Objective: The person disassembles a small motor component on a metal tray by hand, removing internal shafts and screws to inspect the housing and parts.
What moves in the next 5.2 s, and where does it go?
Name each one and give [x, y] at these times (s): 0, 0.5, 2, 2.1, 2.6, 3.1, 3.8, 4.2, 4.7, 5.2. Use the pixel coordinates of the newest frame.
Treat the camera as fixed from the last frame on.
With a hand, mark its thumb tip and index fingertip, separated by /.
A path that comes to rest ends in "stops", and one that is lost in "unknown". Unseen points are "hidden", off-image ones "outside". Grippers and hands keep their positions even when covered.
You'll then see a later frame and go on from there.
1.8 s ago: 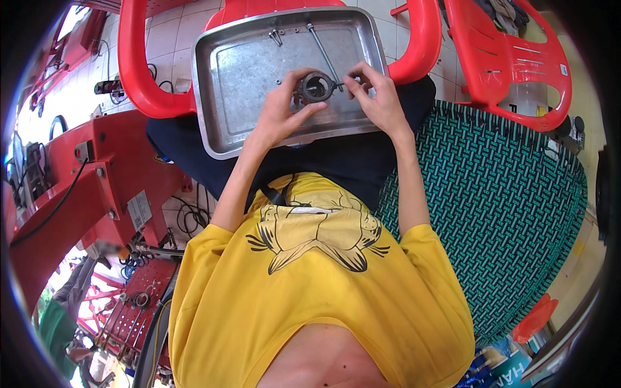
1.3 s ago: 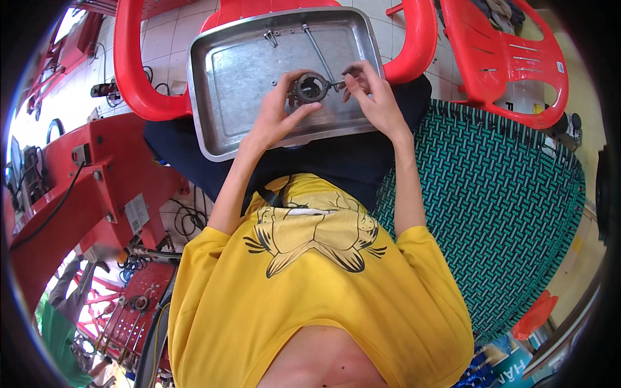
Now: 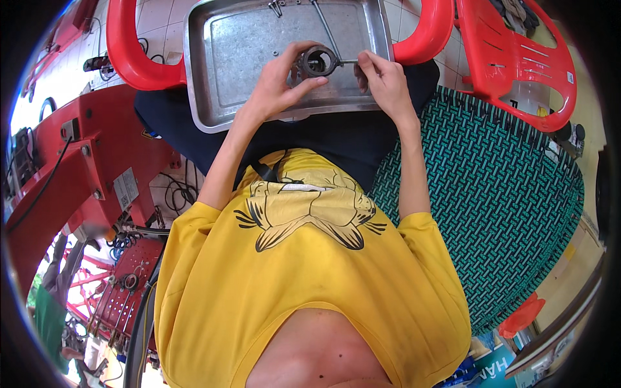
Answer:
right hand: [353, 60]/[354, 63] [353, 58]/[353, 64] [349, 65]/[351, 57] [349, 65]/[352, 57] [350, 64]/[361, 44] [349, 63]/[367, 33] [347, 62]/[359, 36] stops

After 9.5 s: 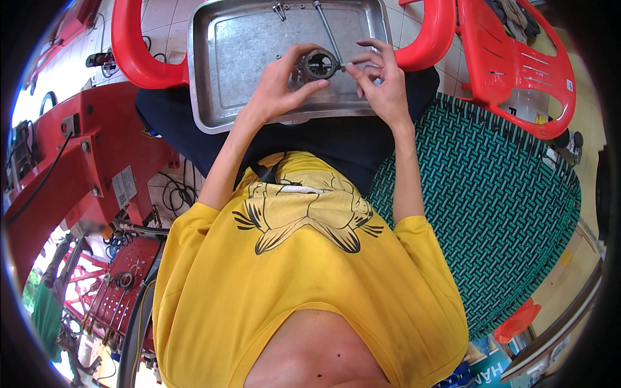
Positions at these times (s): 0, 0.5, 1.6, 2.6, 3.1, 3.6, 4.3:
left hand: [323, 85]/[317, 49] [323, 84]/[317, 49] [326, 84]/[317, 49] [323, 83]/[318, 49] [326, 82]/[317, 48] [295, 63]/[291, 66] [312, 70]/[308, 48]
right hand: [347, 67]/[359, 44] [346, 66]/[359, 44] [347, 67]/[353, 46] [344, 61]/[345, 65] stops

